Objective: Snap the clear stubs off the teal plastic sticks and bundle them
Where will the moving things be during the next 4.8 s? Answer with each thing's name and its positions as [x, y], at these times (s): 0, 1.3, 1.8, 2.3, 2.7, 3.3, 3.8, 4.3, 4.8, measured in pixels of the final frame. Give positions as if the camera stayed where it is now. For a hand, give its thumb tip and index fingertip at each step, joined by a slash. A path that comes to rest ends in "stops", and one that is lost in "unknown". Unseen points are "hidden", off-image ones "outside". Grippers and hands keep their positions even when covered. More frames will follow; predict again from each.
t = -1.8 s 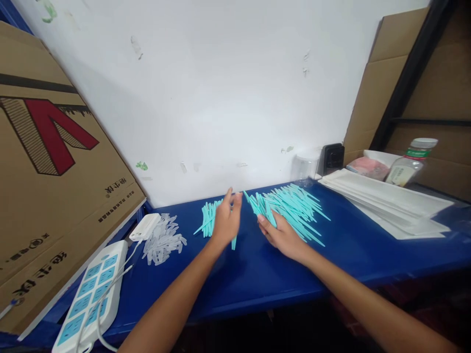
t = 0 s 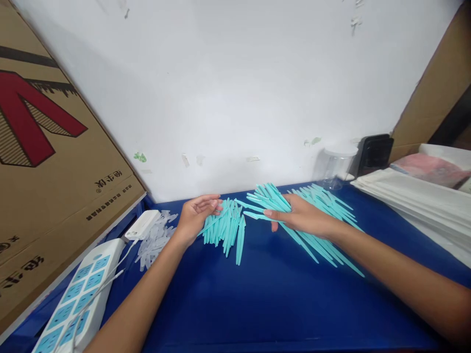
bunch of teal plastic sticks: [275, 201] [284, 205] [282, 206] [280, 210] [285, 199] [286, 199] [283, 207] [282, 211] [283, 204]
clear plastic cap: [219, 204] [236, 210] [238, 213] [243, 218] hidden hidden hidden hidden hidden
clear plastic cap: hidden hidden hidden hidden hidden [212, 206] [238, 218] [238, 226] hidden
left hand: [218, 202]/[219, 195] [233, 212]/[232, 208] [234, 214]/[234, 209] [238, 216]/[237, 210] [181, 248]/[182, 240] [215, 211]/[216, 210] [234, 219]/[234, 216] [243, 226]/[244, 225] [221, 221]/[218, 217]
right hand: [267, 216]/[274, 222] [273, 220]/[283, 234] [272, 222]/[283, 233] [269, 223]/[277, 234] [274, 207]/[283, 224] [274, 210]/[277, 220] [270, 226]/[271, 225] [270, 231]/[271, 229] [271, 217]/[273, 226]

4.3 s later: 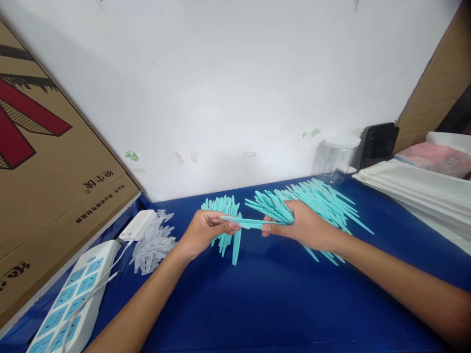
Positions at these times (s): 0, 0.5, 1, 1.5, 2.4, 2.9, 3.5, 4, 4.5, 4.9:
bunch of teal plastic sticks: [277, 208] [279, 201] [287, 190] [292, 194] [282, 192] [279, 202] [274, 209] [285, 197] [295, 183] [284, 193]
clear plastic cap: hidden hidden [176, 244] [186, 224] [226, 211] [235, 212] [244, 223] hidden hidden hidden
left hand: [237, 224]/[239, 223] [215, 220]/[213, 215] [176, 252]/[174, 247] [192, 231]/[183, 230] [223, 215]/[227, 211] [229, 216]/[230, 208] [239, 226]/[238, 219] [229, 215]/[231, 213] [206, 203]/[206, 202] [174, 218]/[168, 219]
right hand: [265, 229]/[266, 227] [266, 215]/[269, 224] [277, 199]/[285, 212] [290, 199]/[296, 195] [277, 204]/[282, 209] [271, 218]/[277, 221] [265, 225]/[271, 229] [277, 202]/[283, 206] [295, 189]/[299, 192] [284, 200]/[288, 199]

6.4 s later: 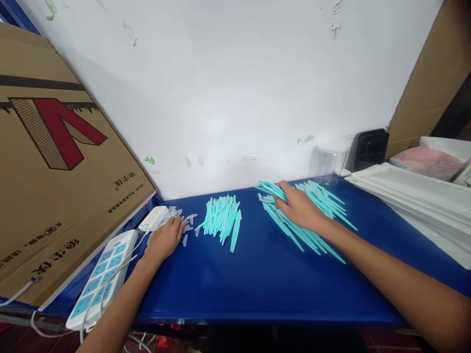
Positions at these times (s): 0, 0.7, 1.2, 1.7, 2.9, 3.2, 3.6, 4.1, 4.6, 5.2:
bunch of teal plastic sticks: [275, 190] [279, 188] [274, 193] [273, 196] [287, 186] [277, 190] [269, 198] [266, 207] [265, 207] [266, 202]
handful of clear plastic caps: [179, 226] [221, 206] [226, 206] [221, 208] [224, 218] [229, 215] [230, 212] [232, 213] [237, 215] [237, 216]
left hand: [185, 224]/[182, 226] [230, 187]/[228, 197] [233, 197]/[235, 209] [236, 207]/[235, 219] [236, 201]/[241, 205] [237, 200]/[238, 205] [237, 198]/[235, 207] [237, 197]/[235, 210] [243, 199]/[238, 212] [241, 198]/[241, 211]
right hand: [276, 199]/[278, 197] [268, 195]/[271, 204] [264, 200]/[270, 210] [264, 208]/[272, 215] [283, 191]/[289, 197] [269, 196]/[278, 208] [261, 210]/[272, 218] [259, 212]/[277, 218] [255, 214]/[266, 223] [256, 211]/[265, 218]

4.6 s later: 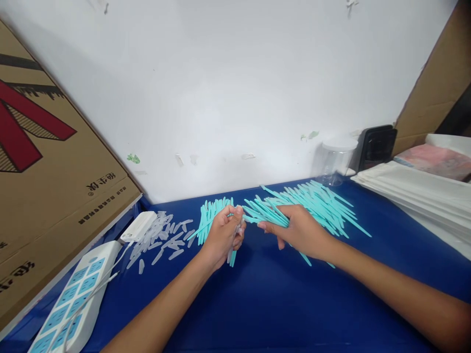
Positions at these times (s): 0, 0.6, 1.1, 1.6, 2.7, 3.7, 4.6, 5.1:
bunch of teal plastic sticks: [271, 214] [271, 208] [287, 189] [279, 196] [273, 212] [286, 187] [270, 228] [275, 203]
handful of clear plastic caps: [238, 225] [238, 226] [230, 230] [229, 227] [232, 225] [227, 227] hidden hidden
clear plastic cap: hidden hidden [227, 258] [243, 287] stops
left hand: [245, 206]/[239, 220] [243, 205]/[242, 218] [238, 209]/[241, 217] [239, 212]/[242, 210] [242, 207]/[241, 213] [241, 210]/[241, 207] [246, 226]/[245, 231] [259, 224]/[260, 231]
right hand: [260, 223]/[272, 233] [261, 219]/[270, 227] [285, 195]/[290, 196] [273, 200]/[281, 214] [269, 227]/[262, 221] [291, 195]/[295, 195] [264, 240]/[270, 240] [266, 211]/[271, 219]

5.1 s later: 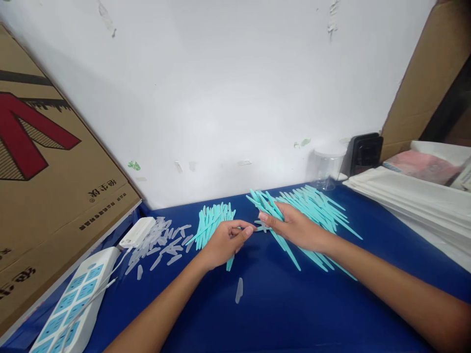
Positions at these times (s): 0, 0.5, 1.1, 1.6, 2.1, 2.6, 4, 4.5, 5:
bunch of teal plastic sticks: [269, 207] [270, 205] [273, 206] [272, 207] [274, 207] [273, 210] [278, 200] [275, 206] [277, 206]
clear plastic cap: [239, 290] [239, 290] [239, 290] [239, 290] [239, 290] [239, 290] [252, 275] [234, 215] [237, 212]
left hand: [254, 228]/[256, 235] [247, 221]/[247, 232] [236, 215]/[235, 225] [236, 216]/[235, 227] [237, 217]/[233, 230] [244, 222]/[242, 237] [255, 280]/[247, 275] [233, 219]/[233, 227] [228, 218]/[234, 210]
right hand: [260, 215]/[266, 223] [262, 208]/[268, 224] [263, 212]/[268, 222] [264, 211]/[272, 225] [265, 214]/[274, 221] [259, 215]/[268, 219] [269, 203]/[279, 216] [266, 209]/[277, 225] [267, 211]/[278, 224]

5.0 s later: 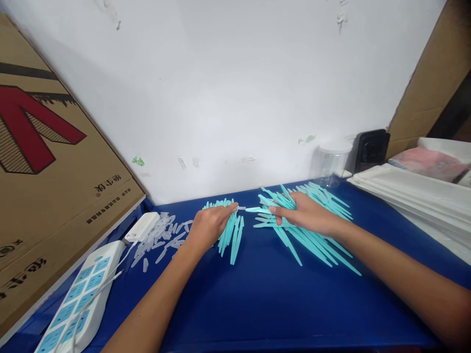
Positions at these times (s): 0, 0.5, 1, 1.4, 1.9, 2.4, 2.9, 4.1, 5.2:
bunch of teal plastic sticks: [281, 202] [279, 203] [278, 205] [288, 191] [279, 202] [276, 207] [268, 223] [271, 222] [264, 228]
clear plastic cap: [241, 208] [241, 208] [250, 215] hidden hidden hidden hidden hidden hidden
left hand: [232, 213]/[237, 206] [220, 212]/[237, 204] [235, 220]/[250, 211] [232, 202]/[237, 205] [237, 207]/[242, 207] [240, 226]/[248, 210] [243, 218]/[246, 207] [242, 214]/[244, 206] [245, 217]/[246, 206]
right hand: [271, 207]/[282, 220] [267, 213]/[272, 206] [263, 216]/[273, 222] [288, 196]/[294, 202] [270, 203]/[276, 215] [269, 209]/[273, 215] [261, 231]/[270, 237] [259, 231]/[274, 243] [253, 237]/[265, 248]

